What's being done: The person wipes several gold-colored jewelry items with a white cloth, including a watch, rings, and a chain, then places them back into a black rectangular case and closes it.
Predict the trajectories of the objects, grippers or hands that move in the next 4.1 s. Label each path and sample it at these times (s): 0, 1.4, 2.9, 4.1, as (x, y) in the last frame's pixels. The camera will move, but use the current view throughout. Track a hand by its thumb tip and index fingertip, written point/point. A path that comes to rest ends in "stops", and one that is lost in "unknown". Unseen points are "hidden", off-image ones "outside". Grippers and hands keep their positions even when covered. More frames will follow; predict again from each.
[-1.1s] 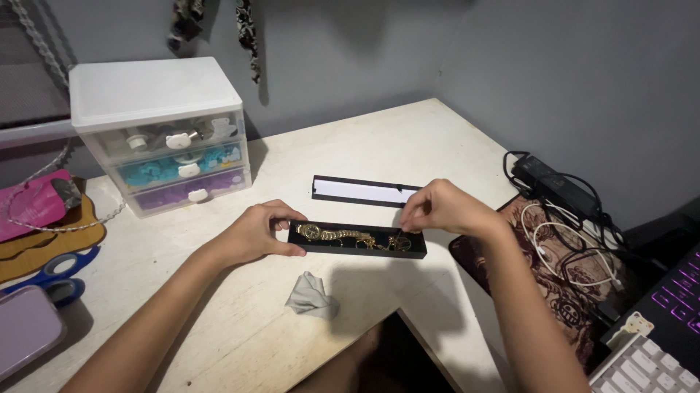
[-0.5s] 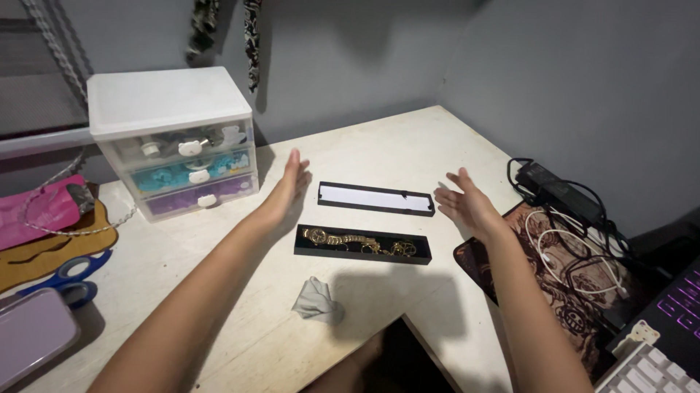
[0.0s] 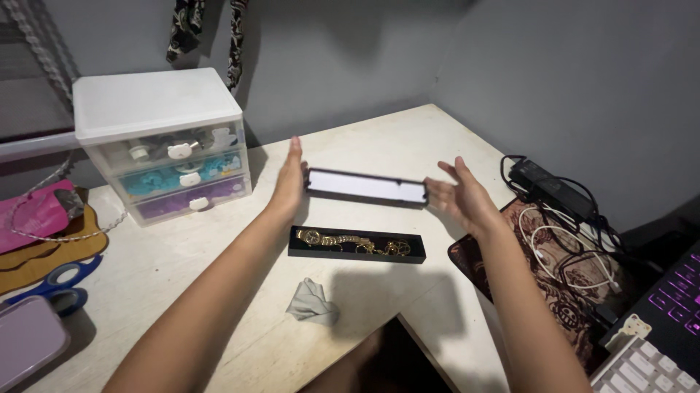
black case lid with white lining: (366, 188) (352, 241) stops
left hand: (294, 144)/(296, 155) (283, 248)/(287, 232) (291, 263)/(287, 225) (184, 168)/(286, 177)
right hand: (458, 161)/(436, 166) (427, 255)/(428, 244) (418, 270)/(428, 217) (524, 200)/(444, 194)

